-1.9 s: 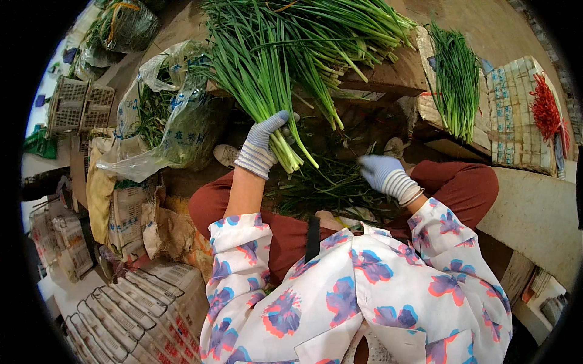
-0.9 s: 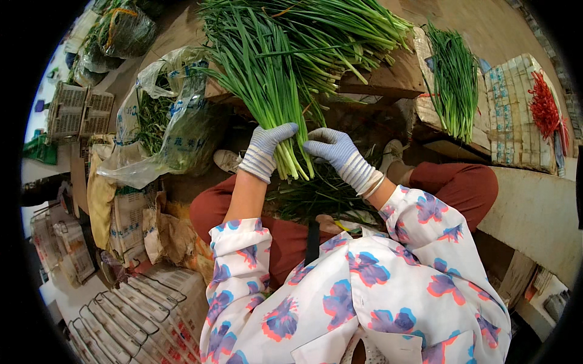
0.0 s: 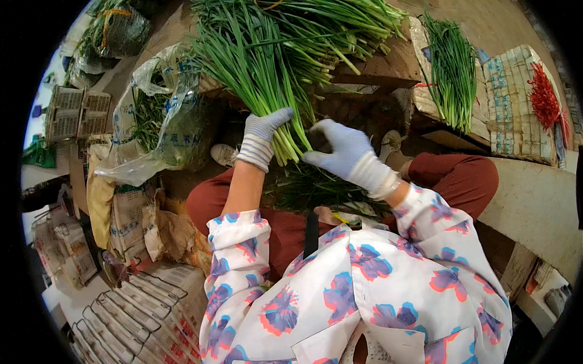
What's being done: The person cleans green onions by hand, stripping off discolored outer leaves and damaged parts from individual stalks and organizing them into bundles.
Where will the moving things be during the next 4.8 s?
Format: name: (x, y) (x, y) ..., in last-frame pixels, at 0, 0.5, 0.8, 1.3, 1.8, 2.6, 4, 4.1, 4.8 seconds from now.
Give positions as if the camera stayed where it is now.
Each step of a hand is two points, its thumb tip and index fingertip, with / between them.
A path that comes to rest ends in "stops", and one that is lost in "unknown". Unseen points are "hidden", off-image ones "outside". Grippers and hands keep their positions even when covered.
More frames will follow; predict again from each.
left hand: (286, 110)/(282, 105) (284, 109)/(292, 100) (283, 107)/(294, 103) (273, 105)/(288, 102) (273, 103)/(281, 104) (272, 101)/(286, 106) (289, 109)/(291, 107) (291, 111)/(292, 109) (290, 113)/(294, 105)
right hand: (313, 156)/(322, 133) (306, 136)/(308, 132) (314, 129)/(315, 124) (353, 158)/(354, 146) (310, 112)/(310, 100) (369, 134)/(357, 136) (327, 148)/(330, 143) (327, 155)/(328, 149) (308, 139)/(305, 141)

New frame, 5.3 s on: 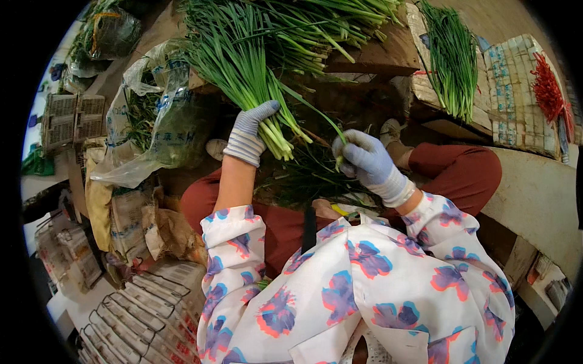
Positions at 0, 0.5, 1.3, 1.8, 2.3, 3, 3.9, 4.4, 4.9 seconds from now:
thick bunch of green onions: (245, 78) (250, 77) (256, 75) (262, 70) (261, 65) (286, 68) hidden (452, 56) (446, 56)
left hand: (274, 103)/(275, 101) (285, 101)/(283, 98) (288, 101)/(287, 98) (299, 86)/(298, 89) (300, 85)/(303, 82) (356, 87)/(362, 76) (214, 24)/(221, 23) (124, 56)/(130, 53) (242, 91)/(248, 95)
right hand: (343, 149)/(336, 151) (321, 146)/(314, 128) (361, 140)/(360, 124) (344, 125)/(346, 120) (343, 131)/(344, 98) (379, 149)/(379, 85) (502, 40)/(508, 32) (462, 99)/(475, 87) (308, 100)/(322, 92)

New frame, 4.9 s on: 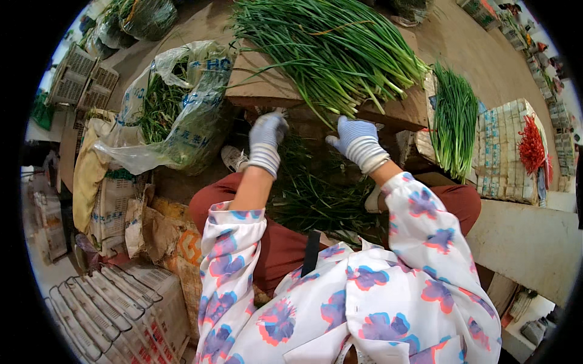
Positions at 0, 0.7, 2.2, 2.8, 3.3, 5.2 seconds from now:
small bunch of green onions: hidden (258, 104) (277, 106) (281, 115) (281, 114) (291, 114)
left hand: (281, 113)/(286, 119) (267, 118)/(274, 125) (302, 123)/(312, 119) (298, 128)/(312, 126) (300, 130)/(307, 128) (308, 126)/(307, 125)
right hand: (335, 137)/(347, 133) (362, 208)/(363, 202) (345, 109)/(349, 103) (344, 157)/(344, 148) (317, 179)/(320, 175) (347, 197)/(345, 188)

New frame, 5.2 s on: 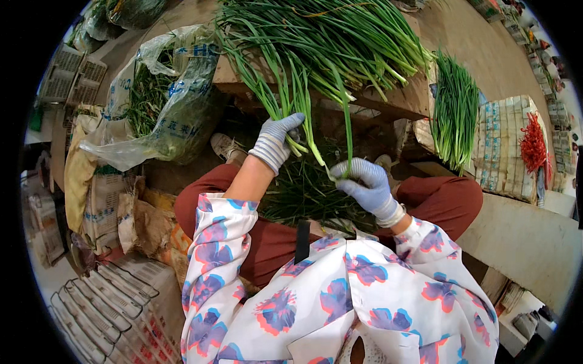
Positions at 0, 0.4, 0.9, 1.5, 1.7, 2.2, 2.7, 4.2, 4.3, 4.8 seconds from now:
small bunch of green onions: (281, 100) (286, 96) (283, 98) (278, 100) (278, 99) (281, 99) (276, 94) (255, 87) (258, 89) (277, 97)
left hand: (299, 113)/(298, 112) (306, 116)/(309, 109) (305, 121)/(301, 121) (299, 117)/(298, 120) (298, 117)/(297, 119) (300, 116)/(300, 117) (298, 115)/(295, 116) (284, 100)/(284, 100) (288, 106)/(288, 106) (298, 112)/(304, 114)
right hand: (342, 190)/(340, 181) (324, 146)/(314, 149) (320, 148)/(321, 147) (363, 179)/(358, 182) (365, 197)/(355, 182) (331, 157)/(331, 155) (342, 150)/(342, 139) (340, 97)/(332, 104) (332, 110)/(325, 118) (314, 154)/(316, 149)

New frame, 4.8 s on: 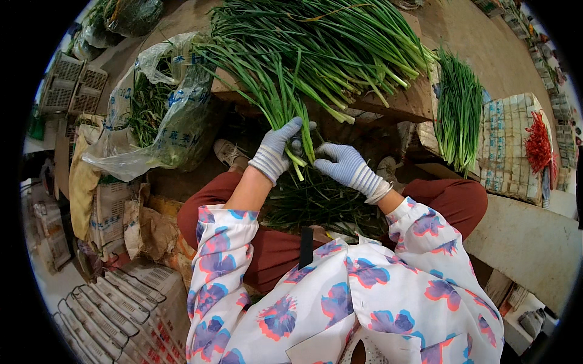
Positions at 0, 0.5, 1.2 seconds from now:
left hand: (298, 120)/(305, 121) (301, 130)/(302, 127) (288, 124)/(294, 126)
right hand: (315, 161)/(318, 156) (340, 184)/(337, 178) (342, 169)/(342, 143)

